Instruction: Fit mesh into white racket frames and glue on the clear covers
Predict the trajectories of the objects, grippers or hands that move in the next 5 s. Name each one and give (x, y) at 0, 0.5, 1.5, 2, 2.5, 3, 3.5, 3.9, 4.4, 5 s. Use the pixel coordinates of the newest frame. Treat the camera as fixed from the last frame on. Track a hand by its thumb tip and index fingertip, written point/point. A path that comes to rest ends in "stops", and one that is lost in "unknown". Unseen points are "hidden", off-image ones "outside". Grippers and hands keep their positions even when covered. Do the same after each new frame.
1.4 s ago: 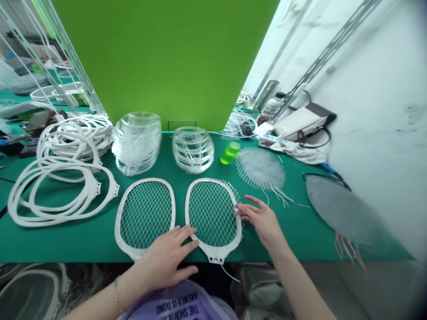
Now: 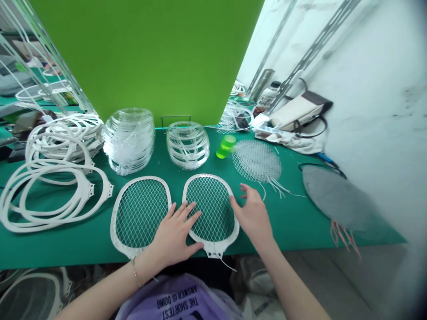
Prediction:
clear ribbed plastic cover: hidden hidden (98, 83) (81, 154) (107, 200) (146, 218) stops
clear ribbed plastic cover: hidden hidden (192, 137) (189, 142) (202, 171) (219, 211) stops
left hand: (204, 244)/(202, 212) (207, 244)/(206, 210) (88, 120)/(100, 107) (29, 220)/outside (75, 248)/(74, 240) (122, 273)/(131, 236) (150, 196)/(144, 182) (151, 200)/(146, 182) (152, 203)/(145, 185) (148, 203)/(146, 187)
right hand: (230, 194)/(238, 184) (215, 189)/(215, 181) (206, 151)/(196, 147) (206, 147)/(197, 143) unknown

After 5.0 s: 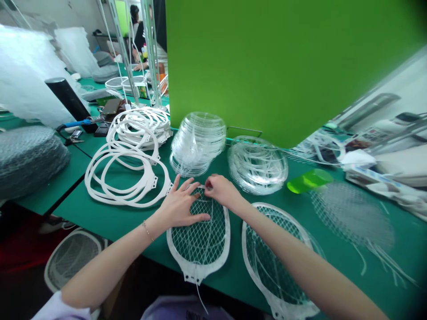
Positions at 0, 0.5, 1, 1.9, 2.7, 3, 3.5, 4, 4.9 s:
clear ribbed plastic cover: (287, 256) (287, 256) (287, 256) (287, 256) (287, 256) (282, 267) (292, 271) (278, 262) (277, 257)
left hand: (211, 218)/(203, 196) (212, 219)/(203, 197) (210, 218)/(205, 196) (189, 265)/(201, 210) (191, 259)/(206, 207) (271, 258)/(268, 227) (282, 220)/(275, 201) (273, 226)/(276, 218) (276, 230)/(276, 221)
right hand: (208, 189)/(206, 189) (208, 189)/(208, 189) (207, 201)/(207, 201) (201, 271)/(202, 267) (248, 242)/(254, 230) (301, 225)/(298, 223) (320, 232)/(314, 233) (298, 221)/(293, 222) (285, 211)/(282, 212)

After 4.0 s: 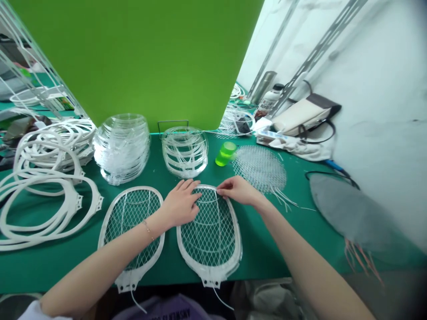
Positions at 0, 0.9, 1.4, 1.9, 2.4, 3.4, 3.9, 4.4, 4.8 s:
clear ribbed plastic cover: (211, 231) (209, 228) (208, 228) (209, 225) (210, 226) (206, 223) stops
fine grey mesh with red lead: hidden hidden hidden hidden hidden hidden (356, 209) (419, 227) (217, 221)
left hand: (196, 203)/(202, 195) (199, 206)/(203, 197) (199, 207)/(204, 196) (200, 209)/(203, 197) (204, 245)/(212, 213) (202, 267)/(213, 210) (181, 264)/(197, 238) (186, 260)/(198, 249) (176, 254)/(174, 223)
right hand: (218, 191)/(216, 194) (209, 187)/(208, 188) (210, 188)/(210, 190) (209, 189)/(211, 187) (219, 276)/(222, 272) (211, 268)/(216, 269) (364, 223)/(421, 247) outside (239, 225)/(240, 223)

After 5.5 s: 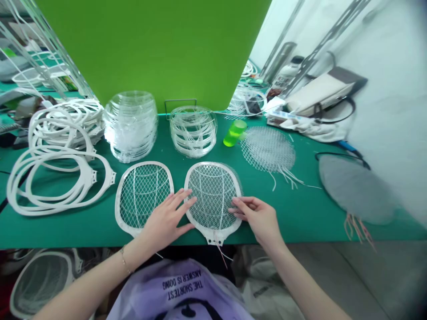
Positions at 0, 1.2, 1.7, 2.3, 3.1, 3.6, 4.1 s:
left hand: (194, 222)/(198, 199) (198, 221)/(204, 204) (219, 223)/(222, 205) (215, 225)/(222, 207) (216, 232)/(221, 207) stops
right hand: (231, 197)/(235, 199) (236, 207)/(228, 197) (224, 245)/(228, 246) (233, 251)/(222, 240) (216, 247)/(210, 247) (219, 252)/(211, 250) (222, 253)/(210, 250)

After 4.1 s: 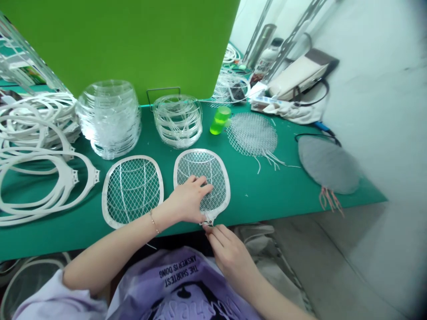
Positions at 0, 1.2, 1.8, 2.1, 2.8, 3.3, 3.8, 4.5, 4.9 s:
left hand: (206, 217)/(209, 194) (206, 216)/(211, 192) (207, 219)/(212, 192) (206, 219)/(213, 192) (204, 219)/(210, 189) (135, 238)/(146, 209) (151, 231)/(158, 202) (151, 232)/(156, 202) (150, 231)/(155, 201)
right hand: (212, 237)/(201, 236) (222, 242)/(220, 230) (214, 237)/(208, 230) (214, 233)/(208, 229) (220, 237)/(211, 236) (163, 256)/(159, 239) (164, 249)/(151, 248) (165, 251)/(157, 256) (166, 246)/(159, 258)

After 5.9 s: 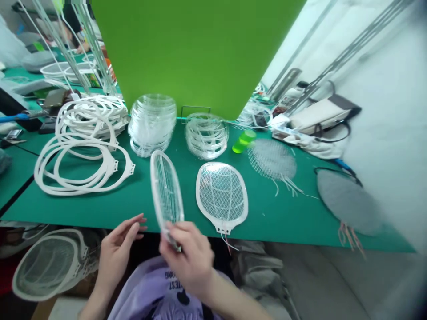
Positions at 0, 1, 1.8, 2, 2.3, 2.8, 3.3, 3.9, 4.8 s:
white racket frame with mesh: (167, 196) (218, 196) (216, 193) stops
clear ribbed plastic cover: (168, 194) (218, 194) (217, 191) stops
left hand: (142, 222)/(143, 215) (196, 191)/(188, 185) (193, 191)/(190, 183) (195, 190)/(196, 176) (216, 204)/(216, 184) (217, 206)/(217, 184) (225, 189)/(218, 161) (226, 192)/(221, 163) (218, 215)/(214, 190)
right hand: (170, 231)/(167, 231) (249, 184)/(241, 183) (240, 184)/(235, 184) (238, 187)/(235, 184) (232, 190)/(238, 175) (225, 176)/(234, 156) (219, 175)/(219, 163) (224, 176)/(226, 161) (213, 178)/(217, 162)

